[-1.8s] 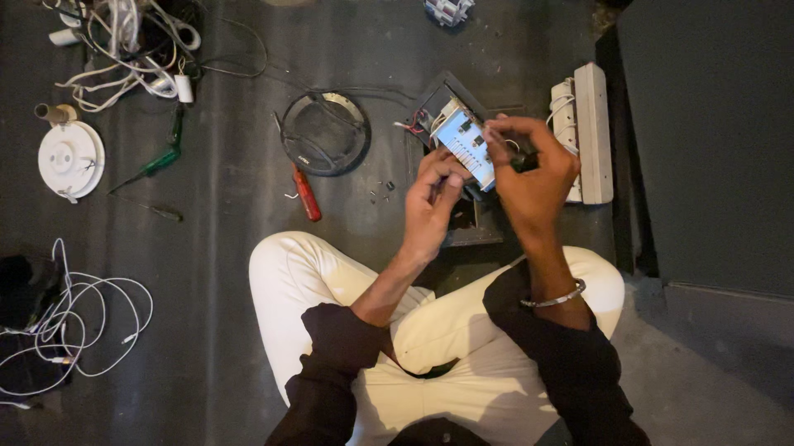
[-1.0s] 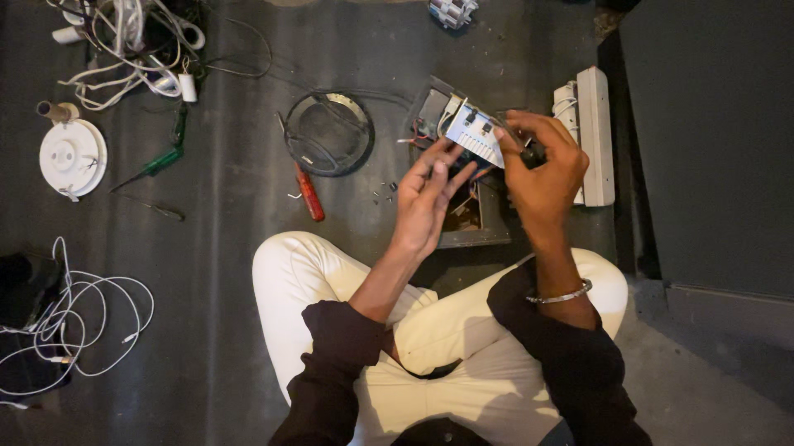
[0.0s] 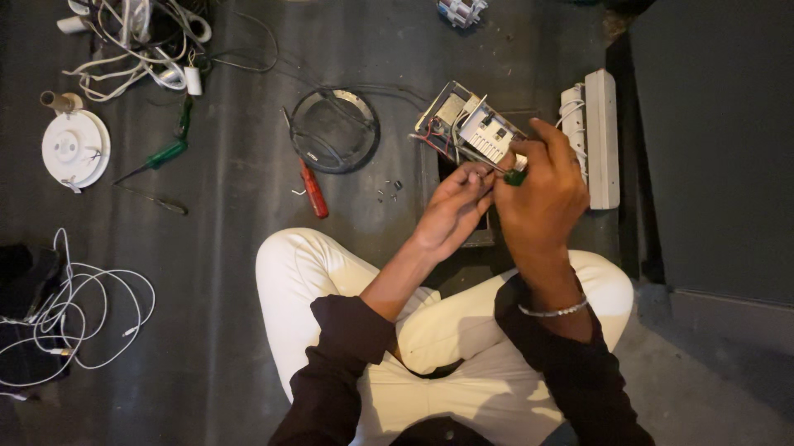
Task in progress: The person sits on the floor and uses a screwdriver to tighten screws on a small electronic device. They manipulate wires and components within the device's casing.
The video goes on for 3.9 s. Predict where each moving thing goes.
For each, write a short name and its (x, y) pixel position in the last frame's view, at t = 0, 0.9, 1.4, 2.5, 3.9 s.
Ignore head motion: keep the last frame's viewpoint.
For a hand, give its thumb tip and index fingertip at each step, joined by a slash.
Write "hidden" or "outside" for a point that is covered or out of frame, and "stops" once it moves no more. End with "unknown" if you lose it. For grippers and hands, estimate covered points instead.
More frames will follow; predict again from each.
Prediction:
green-handled screwdriver: (510, 176) (509, 171) (503, 177) (494, 174) (531, 166)
right hand: (509, 159)/(518, 148) (513, 161)/(518, 146) (506, 177)/(512, 145) (506, 171)/(516, 143) (488, 185)/(513, 146)

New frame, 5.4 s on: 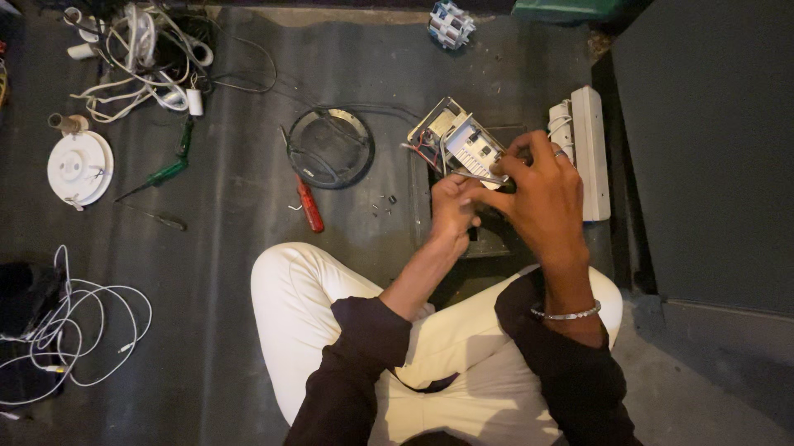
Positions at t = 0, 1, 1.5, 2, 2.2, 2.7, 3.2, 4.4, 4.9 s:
green-handled screwdriver: (511, 181) (506, 179) (507, 182) (507, 179) (507, 178) (510, 177) (535, 146) (530, 142) (528, 144)
left hand: (479, 181)/(485, 179) (479, 180)/(488, 181) (480, 185)/(486, 187) (476, 181)/(480, 185) (457, 158)/(473, 187) (474, 171)/(484, 179) stops
right hand: (472, 198)/(501, 167) (474, 201)/(503, 165) (474, 200)/(502, 169) (474, 196)/(502, 167) (474, 195)/(505, 167) (475, 192)/(501, 164) (512, 145)/(553, 125) (525, 143)/(550, 118) (522, 146)/(549, 127)

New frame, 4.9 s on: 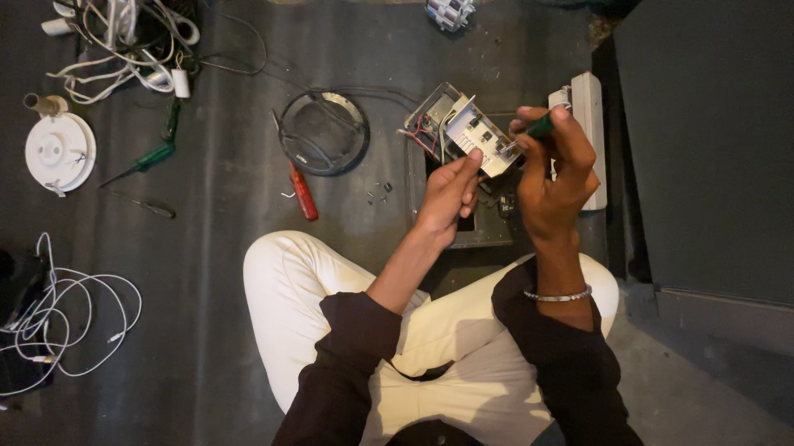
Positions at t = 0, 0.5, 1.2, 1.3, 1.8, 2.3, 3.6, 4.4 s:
green-handled screwdriver: (532, 131) (526, 135) (524, 131) (522, 133) (520, 143) stops
right hand: (526, 134)/(556, 113) (508, 139)/(549, 120) (519, 142)/(543, 123) (516, 142)/(539, 126) (506, 141)/(529, 133) (516, 138)/(534, 123) (506, 140)/(533, 133) (513, 146)/(514, 130)

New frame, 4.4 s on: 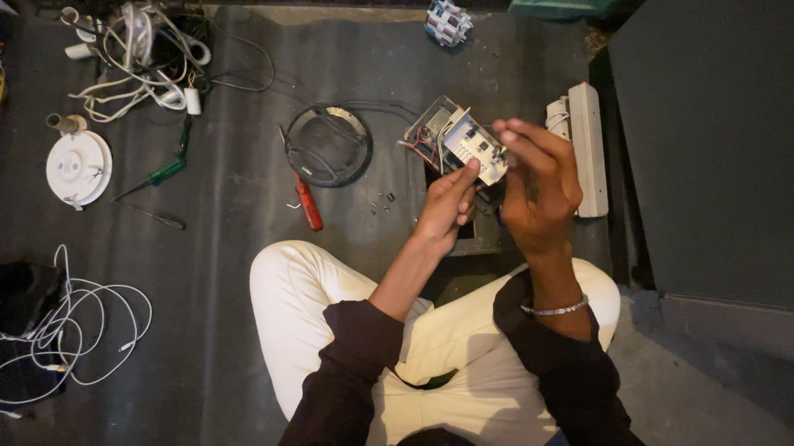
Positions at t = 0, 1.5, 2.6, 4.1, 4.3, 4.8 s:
right hand: (508, 156)/(507, 140) (508, 148)/(524, 143) (516, 151)/(526, 135) (513, 147)/(533, 136) (512, 145)/(534, 129) (520, 149)/(530, 135)

